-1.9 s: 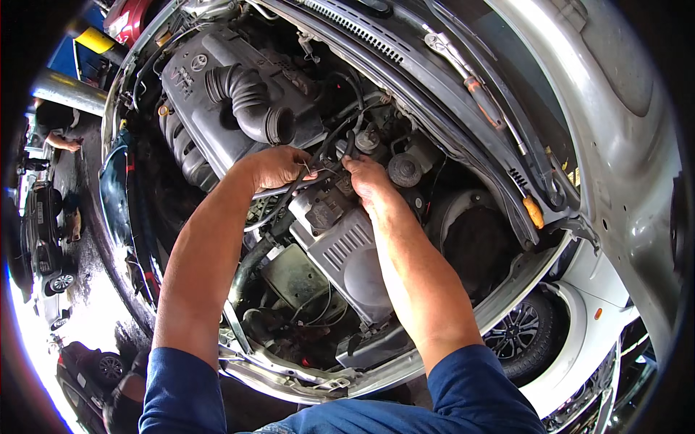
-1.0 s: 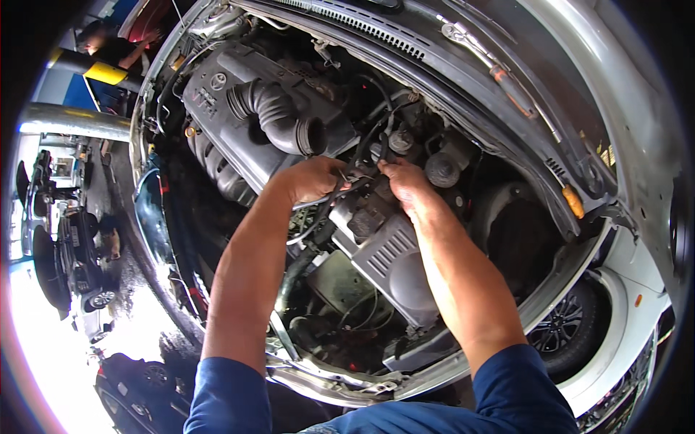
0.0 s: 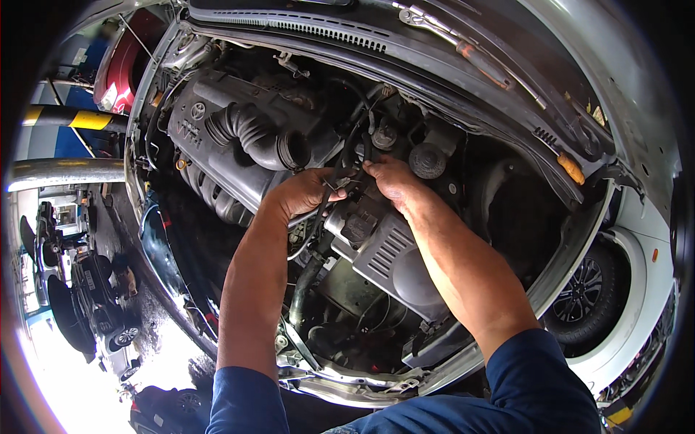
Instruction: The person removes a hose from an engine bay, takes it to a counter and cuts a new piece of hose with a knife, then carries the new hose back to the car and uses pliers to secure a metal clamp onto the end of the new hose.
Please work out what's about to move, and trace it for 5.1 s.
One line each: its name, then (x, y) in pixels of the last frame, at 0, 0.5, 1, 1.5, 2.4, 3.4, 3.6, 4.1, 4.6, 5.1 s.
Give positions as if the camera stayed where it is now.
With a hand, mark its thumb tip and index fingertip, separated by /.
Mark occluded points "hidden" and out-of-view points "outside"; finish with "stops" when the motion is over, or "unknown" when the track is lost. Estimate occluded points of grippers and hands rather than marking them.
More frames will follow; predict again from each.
long black rubber hose: (331, 182) (329, 180) (331, 178) (328, 175) (328, 176) (342, 173) (346, 170) (353, 167) stops
left hand: (351, 195)/(355, 177) (350, 193)/(356, 174) (349, 191)/(355, 176) (344, 194)/(351, 177) (347, 197)/(350, 176) (331, 176)/(337, 158) (335, 173)/(338, 157) stops
right hand: (362, 159)/(360, 161) (381, 200)/(385, 185) (450, 267)/(451, 241) (453, 264)/(453, 237) (454, 260)/(454, 235) (391, 143)/(387, 136) (387, 131)/(379, 125) (375, 134)/(378, 126) (371, 133)/(376, 125) (373, 132)/(371, 123)

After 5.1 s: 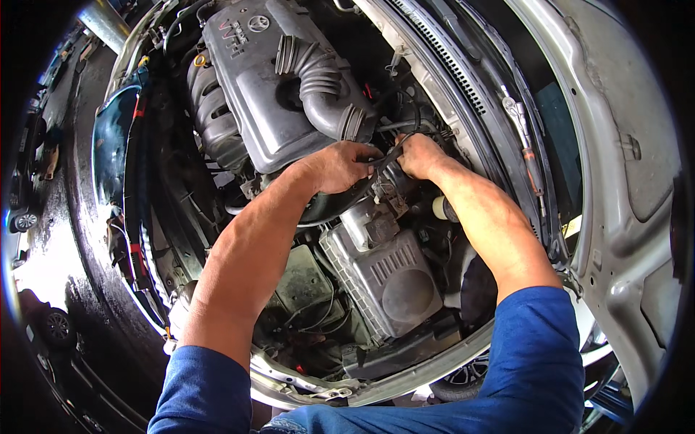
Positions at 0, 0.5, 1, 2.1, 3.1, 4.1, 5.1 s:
long black rubber hose: (376, 170) (379, 170) (381, 170) (123, 145) hidden outside outside
left hand: (371, 170)/(377, 155) (373, 169)/(380, 154) (373, 164)/(380, 149) (128, 156)/(153, 89) unknown
right hand: (401, 154)/(401, 144) (403, 152)/(402, 143) (401, 146)/(405, 137) (395, 286)/(397, 242) unknown

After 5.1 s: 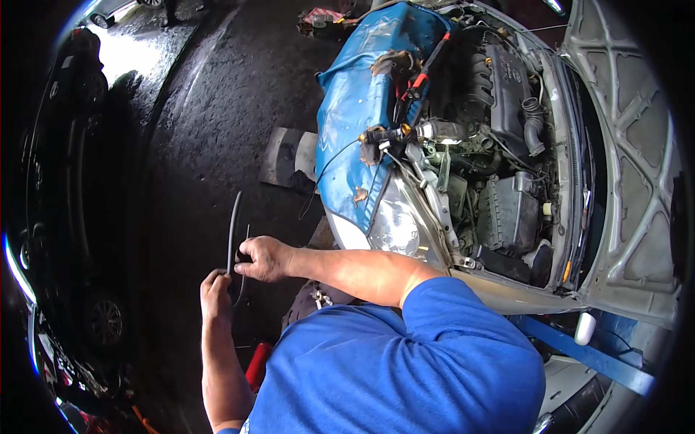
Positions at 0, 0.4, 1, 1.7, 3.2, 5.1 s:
long black rubber hose: (228, 273) (199, 309) (177, 274) (162, 166) (246, 80) (239, 77)
short bent hose with metal clamp: hidden hidden hidden hidden (333, 49) (271, 55)
left hand: (227, 274)/(234, 275) (195, 304)/(201, 303) (172, 267)/(179, 264) (163, 162)/(167, 162) (245, 79)/(249, 80) (238, 79)/(240, 79)
right hand: (240, 268)/(249, 259) (286, 221)/(291, 218) (303, 187)/(310, 188) (286, 113)/(293, 109) (336, 40)/(336, 43) (287, 41)/(283, 36)

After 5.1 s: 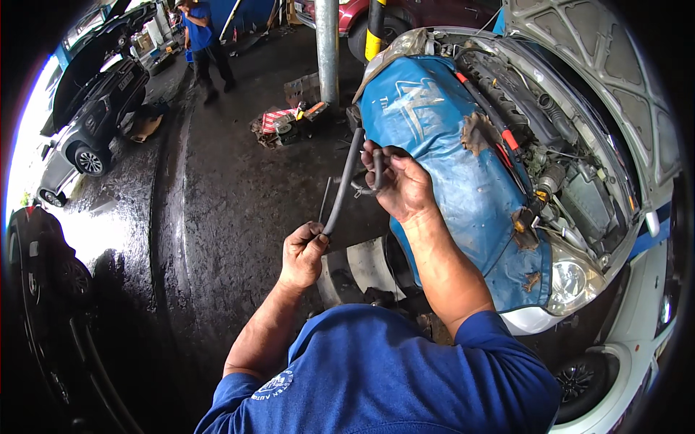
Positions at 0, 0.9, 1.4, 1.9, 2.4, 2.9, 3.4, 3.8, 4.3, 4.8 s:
long black rubber hose: (326, 231) (318, 238) (310, 233) (318, 230) (337, 220) (328, 221) (292, 201) (239, 174) (234, 130) (222, 81)
short bent hose with metal clamp: (377, 179) (350, 184) (337, 203) (352, 195) (388, 177) hidden hidden hidden hidden hidden
left hand: (325, 234)/(327, 234) (344, 247)/(343, 236) (341, 239)/(340, 229) (341, 240)/(341, 228) (351, 235)/(352, 223) (328, 222)/(331, 219) (292, 201)/(296, 202) (237, 174)/(241, 179) (231, 128)/(235, 133) (220, 85)/(223, 87)
right hand: (395, 150)/(384, 143) (348, 225)/(425, 151) (334, 257)/(419, 220) (346, 242)/(431, 208) (372, 221)/(456, 172) (464, 94)/(481, 86) (468, 103)/(483, 93) (480, 127)/(503, 129) (464, 93)/(491, 95) (226, 74)/(225, 72)

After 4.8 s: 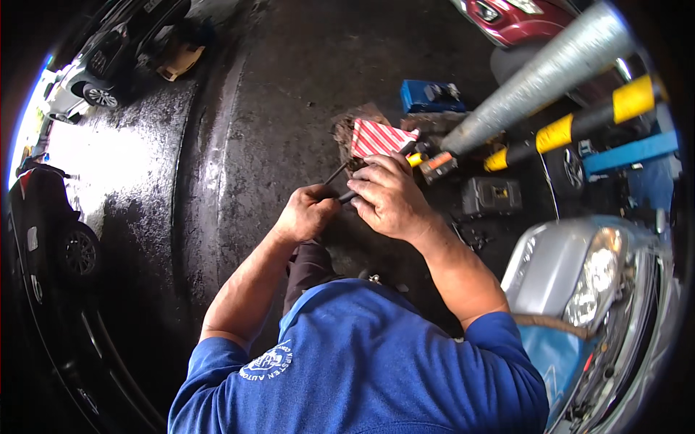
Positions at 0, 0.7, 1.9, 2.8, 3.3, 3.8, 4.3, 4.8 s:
long black rubber hose: (341, 200) (292, 34) outside outside outside outside outside outside
left hand: (332, 202)/(337, 200) (288, 39)/(289, 39) outside outside outside outside outside outside
right hand: (359, 200)/(356, 184) (302, 32)/(302, 27) outside outside outside outside outside outside

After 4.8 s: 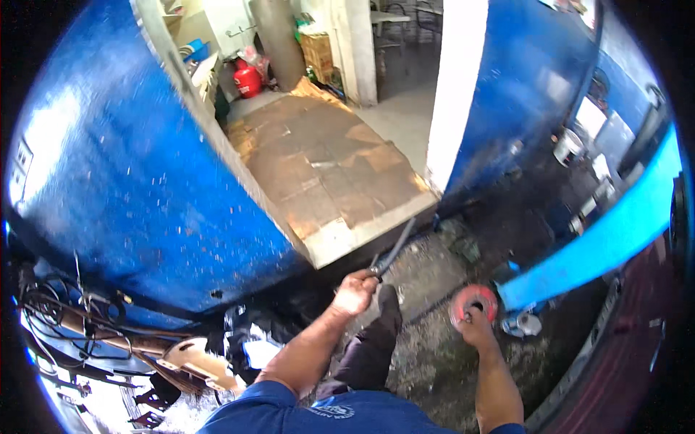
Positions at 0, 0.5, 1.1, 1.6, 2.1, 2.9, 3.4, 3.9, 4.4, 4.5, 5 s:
long black rubber hose: (376, 273) (333, 139) (291, 61) (234, 83) (217, 88) (215, 77) (216, 87) (224, 79) stops
red-handled kitchen knife: hidden hidden hidden hidden hidden hidden (193, 61) (192, 67) (194, 59) (194, 54) (213, 56)
left hand: (374, 281)/(377, 278) (332, 137)/(334, 144) (290, 59)/(291, 67) (236, 78)/(236, 88) (216, 85)/(216, 93) (213, 75)/(215, 80) (217, 84)/(219, 88) (224, 78)/(227, 79) (221, 76)/(225, 78) (220, 75)/(224, 77) (219, 79)/(223, 84)
right hand: (459, 321)/(466, 308) (449, 178)/(452, 174) (409, 118)/(411, 122) (320, 88)/(321, 90) (340, 84)/(345, 86) (244, 59)/(244, 60) (209, 64)/(207, 64) (201, 72)/(197, 73) (200, 64)/(196, 65) (205, 57)/(199, 59) (222, 62)/(216, 66)

